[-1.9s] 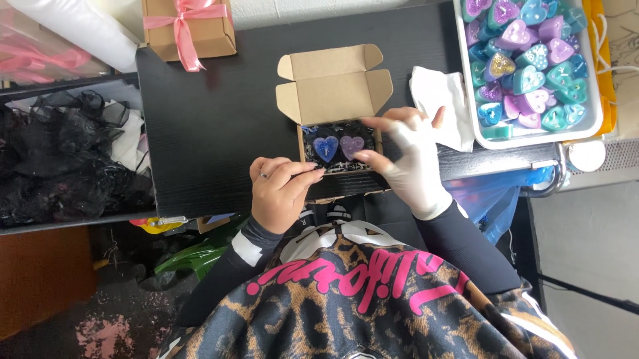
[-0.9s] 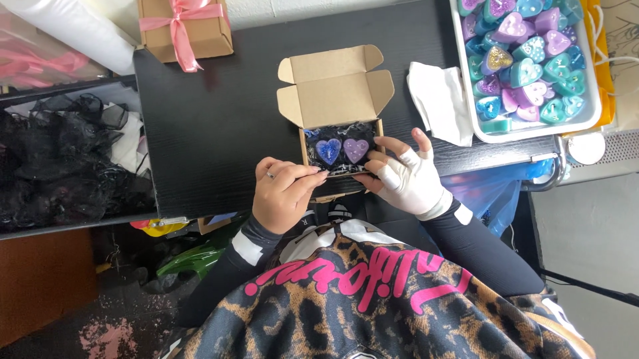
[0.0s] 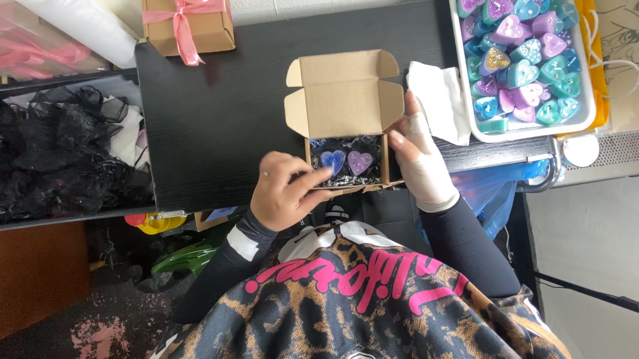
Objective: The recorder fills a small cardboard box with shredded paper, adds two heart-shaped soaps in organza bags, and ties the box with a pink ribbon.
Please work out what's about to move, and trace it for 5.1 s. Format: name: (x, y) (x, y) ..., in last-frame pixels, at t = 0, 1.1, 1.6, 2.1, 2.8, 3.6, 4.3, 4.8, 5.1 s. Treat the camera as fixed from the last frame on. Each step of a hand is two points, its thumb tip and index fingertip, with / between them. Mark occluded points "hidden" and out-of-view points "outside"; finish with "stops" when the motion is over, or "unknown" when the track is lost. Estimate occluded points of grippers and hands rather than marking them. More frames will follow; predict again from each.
small brown cardboard box: (345, 135) (333, 164) (337, 174) (334, 174) (328, 181) (353, 168) (374, 149) stops
sheer pink ribbon: hidden hidden hidden hidden hidden hidden (471, 189) (455, 186) (458, 188)
purple heart-shaped soap: (359, 162) (345, 169) hidden hidden hidden hidden hidden hidden hidden
left hand: (327, 192)/(326, 176) (318, 190)/(293, 128) (329, 206)/(309, 150) (322, 193)/(284, 133) (316, 195)/(300, 157) (338, 207)/(320, 135) (353, 182)/(336, 126) stops
right hand: (403, 136)/(406, 88) (352, 222)/(370, 131) (356, 209)/(368, 159) (359, 179)/(374, 129) (352, 201)/(371, 138) (380, 205)/(389, 182) (448, 188)/(441, 178) (425, 179)/(440, 179) (433, 187)/(437, 188)

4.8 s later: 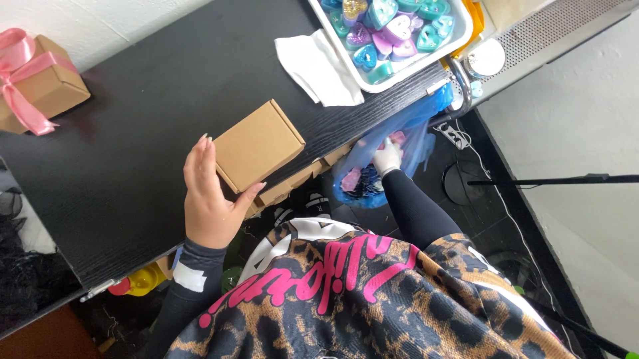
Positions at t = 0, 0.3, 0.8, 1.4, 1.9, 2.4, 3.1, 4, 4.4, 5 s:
small brown cardboard box: (257, 146) (259, 145) (256, 146) (248, 151) (239, 160) (239, 160) (239, 160) (239, 160) (229, 155) (229, 206)
sheer pink ribbon: (395, 140) (399, 141) (417, 148) (363, 170) (261, 234) (273, 238) (291, 197) (259, 225) (276, 206) (287, 214)
left hand: (262, 184)/(206, 140) (263, 184)/(208, 141) (262, 184)/(208, 142) (259, 189)/(203, 150) (249, 246)/(263, 191) (274, 229)/(304, 205) (241, 226)/(260, 213) (204, 244)/(203, 237) (239, 218)/(256, 211) (208, 214)/(215, 193)
right hand: (366, 144)/(382, 138) (377, 148)/(381, 148) (426, 148)/(422, 142) (363, 157)/(370, 151) (280, 231)/(282, 226) (291, 246)/(287, 246) (357, 150)/(354, 141) (310, 171)/(292, 111) (260, 184)/(246, 107) (275, 222)/(261, 152)

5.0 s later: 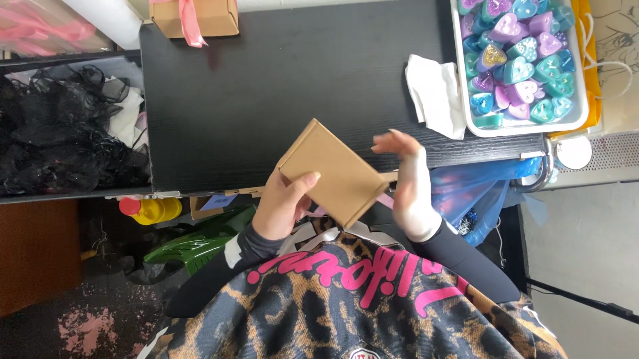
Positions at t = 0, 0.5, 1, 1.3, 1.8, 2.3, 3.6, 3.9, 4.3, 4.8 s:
small brown cardboard box: (332, 173) (338, 182) (343, 147) (345, 147) (349, 137) (374, 152) (346, 162) (347, 162) (353, 160) (363, 154)
sheer pink ribbon: (383, 200) (389, 202) (377, 135) (378, 135) (345, 158) (403, 145) (404, 149) (403, 151) (409, 148) (389, 146)
left hand: (312, 172)/(314, 157) (328, 167)/(325, 151) (331, 133)/(307, 128) (322, 135)/(272, 101) (369, 154)/(375, 78) (397, 191)/(386, 98) (339, 210)/(371, 152) (339, 211)/(374, 148) (354, 209)/(374, 140) (377, 191)/(378, 126)
right hand: (392, 199)/(386, 138) (372, 147)/(357, 127) (364, 140)/(373, 106) (361, 141)/(372, 107) (346, 174)/(356, 126) (431, 114)/(401, 118) (449, 113)/(425, 133) (451, 115)/(430, 144) (463, 112)/(441, 124) (415, 178)/(400, 131)

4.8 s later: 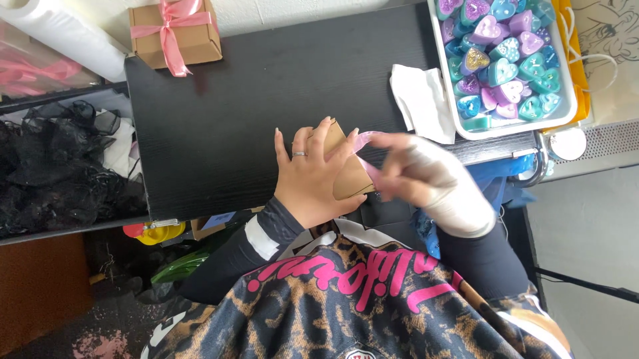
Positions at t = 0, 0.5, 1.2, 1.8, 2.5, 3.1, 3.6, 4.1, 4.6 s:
small brown cardboard box: (341, 164) (336, 155) (351, 167) (364, 160) (368, 163) (370, 164) (386, 179) (391, 187) (349, 172)
sheer pink ribbon: (365, 155) (367, 142) (347, 176) (356, 163) (358, 168) (359, 170) (384, 184) (390, 194) (349, 180)
left hand: (362, 198)/(356, 134) (353, 168)/(351, 136) (335, 159)/(327, 124) (329, 176)/(335, 136) (336, 160)/(338, 136) (337, 159)/(340, 137) (317, 179)/(325, 166) (296, 225)/(324, 208) (313, 177)/(331, 169)
right hand: (388, 187)/(370, 141) (316, 232)/(309, 216) (358, 143)/(352, 121) (371, 156)/(390, 151) (392, 173)/(396, 180) (394, 175)/(396, 190) (427, 183)/(435, 201) (438, 181)/(447, 197) (399, 167)/(405, 187)

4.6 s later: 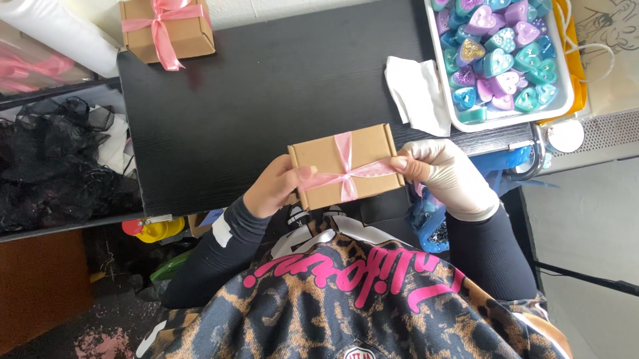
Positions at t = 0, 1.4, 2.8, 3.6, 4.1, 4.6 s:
sheer pink ribbon: (345, 175) (337, 168) (360, 159) (336, 156) (345, 155) (352, 150)
left hand: (309, 171)/(328, 164) (319, 160)/(310, 139) (367, 212)/(365, 174) (251, 90)/(244, 87) (348, 167)/(337, 151) (348, 163)/(343, 146)
right hand: (396, 161)/(402, 181) (377, 172)/(397, 182) (383, 139)/(364, 155) (381, 146)/(365, 164) (383, 149)/(369, 168) (377, 147)/(359, 157)

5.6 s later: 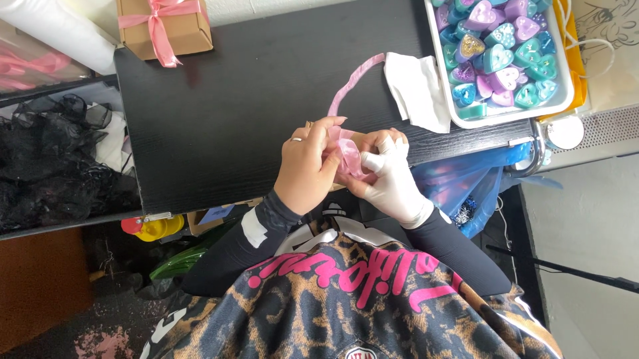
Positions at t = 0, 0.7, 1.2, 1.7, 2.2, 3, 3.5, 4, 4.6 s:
sheer pink ribbon: (344, 153) (345, 162) (340, 167) (338, 157) (341, 161) (332, 153) (331, 156) (332, 149) (338, 143)
left hand: (337, 152)/(341, 120) (340, 137)/(363, 111) (345, 190)/(377, 133) (324, 171)/(298, 169) (296, 163)/(285, 172) (286, 137)/(276, 150) (303, 184)/(294, 194) (326, 149)/(329, 144) (341, 152)/(338, 142)
right hand: (343, 179)/(357, 165) (412, 194)/(417, 187) (345, 183)/(352, 170) (361, 161)/(360, 171) (389, 153)/(386, 153) (370, 168)/(359, 154) (369, 170)/(348, 153) (367, 167)/(343, 152) (367, 165)/(350, 155)

